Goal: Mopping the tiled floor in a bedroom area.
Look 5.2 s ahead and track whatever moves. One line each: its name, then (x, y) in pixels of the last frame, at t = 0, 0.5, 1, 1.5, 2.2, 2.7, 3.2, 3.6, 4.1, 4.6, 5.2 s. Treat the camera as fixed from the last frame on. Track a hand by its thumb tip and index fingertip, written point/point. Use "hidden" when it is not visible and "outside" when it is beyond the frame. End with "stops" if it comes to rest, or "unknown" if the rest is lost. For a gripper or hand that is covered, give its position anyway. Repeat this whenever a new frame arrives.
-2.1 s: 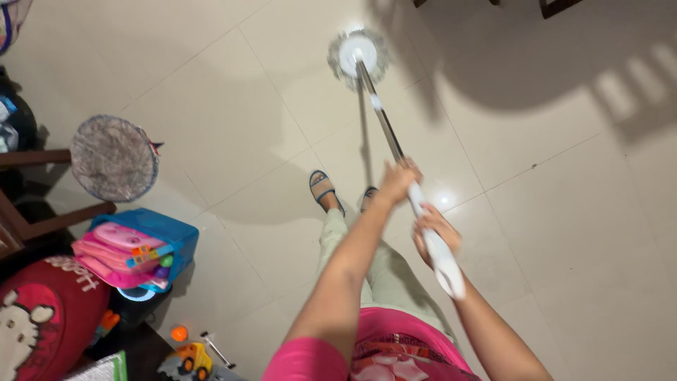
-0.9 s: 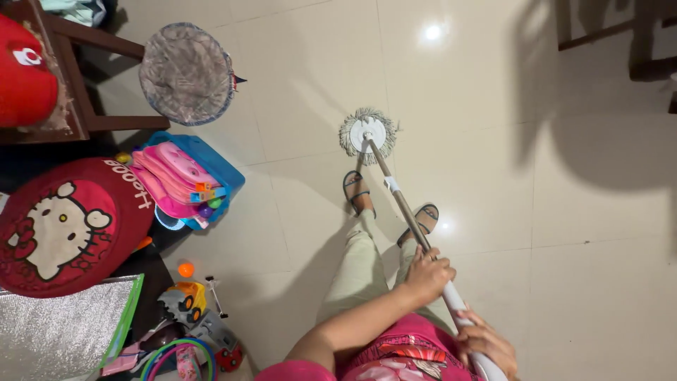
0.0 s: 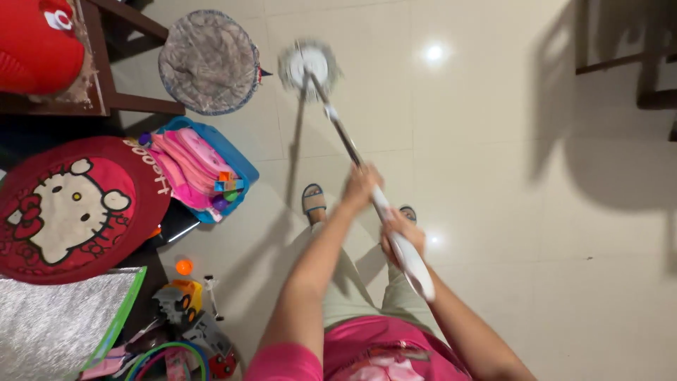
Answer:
spin mop with round white head and metal handle: (352, 151) (325, 212) (330, 209) (322, 50) outside outside outside outside outside outside outside
left hand: (376, 184)/(376, 185) (354, 259)/(357, 259) (348, 275)/(353, 273) (335, 100)/(338, 100) (357, 28)/(359, 30) (305, 16)/(310, 14) (302, 29)/(306, 29) outside outside (437, 59)/(439, 62) (431, 62)/(438, 65)
right hand: (383, 232)/(389, 227) (341, 317)/(347, 315) (334, 334)/(339, 335) (324, 125)/(326, 123) (353, 48)/(357, 38) (283, 8)/(287, 13) (262, 3)/outside outside outside (446, 48)/(456, 46) (441, 56)/(451, 45)

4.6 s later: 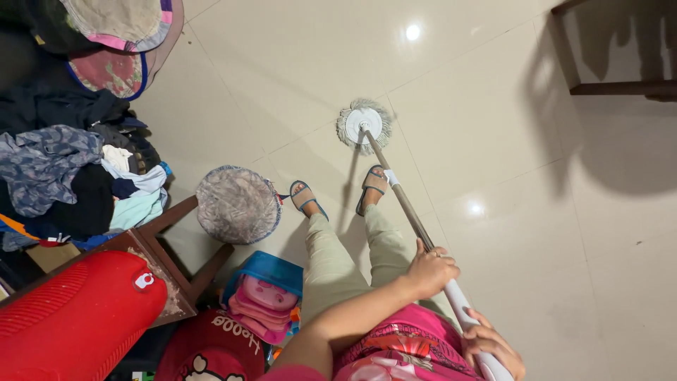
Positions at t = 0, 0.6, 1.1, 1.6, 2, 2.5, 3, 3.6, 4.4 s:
spin mop with round white head and metal handle: (414, 222) (417, 209) (394, 124) (317, 165) (179, 148) (40, 74) (54, 79) (32, 53) (183, 111)
left hand: (448, 276)/(450, 277) (441, 261)/(448, 259) (403, 163)/(404, 163) (350, 190)/(354, 189) (244, 173)/(245, 172) (156, 103)/(153, 106) (150, 110)/(145, 105) (139, 97)/(131, 91) (238, 134)/(211, 112)
right hand: (462, 343)/(469, 343) (456, 315)/(461, 309) (405, 210)/(407, 211) (353, 248)/(355, 248) (201, 277)/(190, 270) outside/(17, 161) (44, 164)/(53, 173) outside (203, 148)/(191, 162)

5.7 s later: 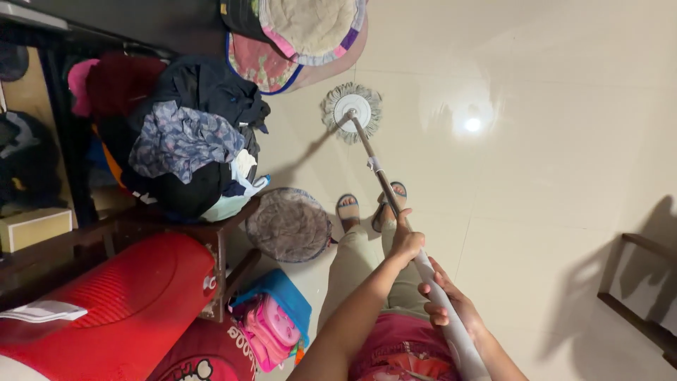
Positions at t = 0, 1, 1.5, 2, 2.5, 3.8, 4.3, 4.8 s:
spin mop with round white head and metal handle: (394, 204) (353, 162) (370, 176) (385, 166) (420, 193) (660, 70) outside outside
left hand: (419, 237)/(407, 207) (371, 190)/(368, 163) (392, 206)/(386, 183) (400, 206)/(395, 179) (428, 227)/(425, 202) (600, 117)/(605, 101) (607, 140)/(619, 126) outside
right hand: (437, 274)/(426, 256) (374, 223)/(371, 205) (400, 235)/(392, 218) (402, 236)/(397, 221) (443, 265)/(433, 246) outside/(669, 128) outside outside

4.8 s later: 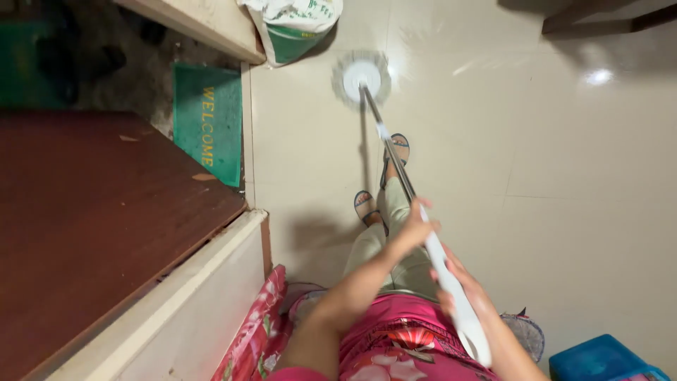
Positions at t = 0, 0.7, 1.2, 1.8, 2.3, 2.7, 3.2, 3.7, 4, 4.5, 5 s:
spin mop with round white head and metal handle: (409, 193) (469, 129) (433, 29) outside outside (501, 72) (538, 83) (535, 74) (559, 29) (562, 105) (546, 96)
left hand: (436, 225)/(428, 204) (507, 173)/(494, 149) (450, 82)/(443, 64) (437, 39)/(436, 16) (461, 5)/outside (505, 149)/(495, 128) (540, 153)/(532, 128) (529, 139)/(532, 114) (551, 84)/(546, 65) (563, 166)/(553, 144) (558, 164)/(540, 143)
right hand: (453, 266)/(441, 245) (546, 199)/(524, 190) (474, 86)/(462, 86) (460, 20)/(452, 26) outside (561, 120)/(530, 124) (610, 151)/(571, 149) (596, 134)/(560, 138) (611, 70)/(583, 68) (614, 167)/(581, 160) (612, 162)/(570, 157)

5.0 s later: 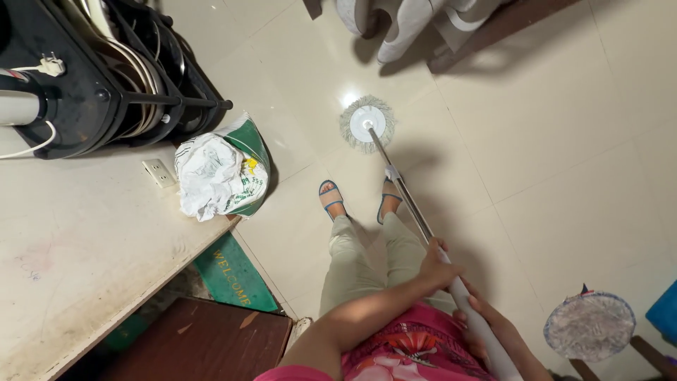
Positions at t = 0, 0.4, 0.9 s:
spin mop with round white head and metal handle: (421, 222) (384, 172) (348, 153)
left hand: (461, 268)/(444, 248) (409, 199)/(399, 183) (381, 177)/(370, 166)
right hand: (473, 297)/(456, 279) (419, 226)/(412, 215) (377, 216)/(372, 212)

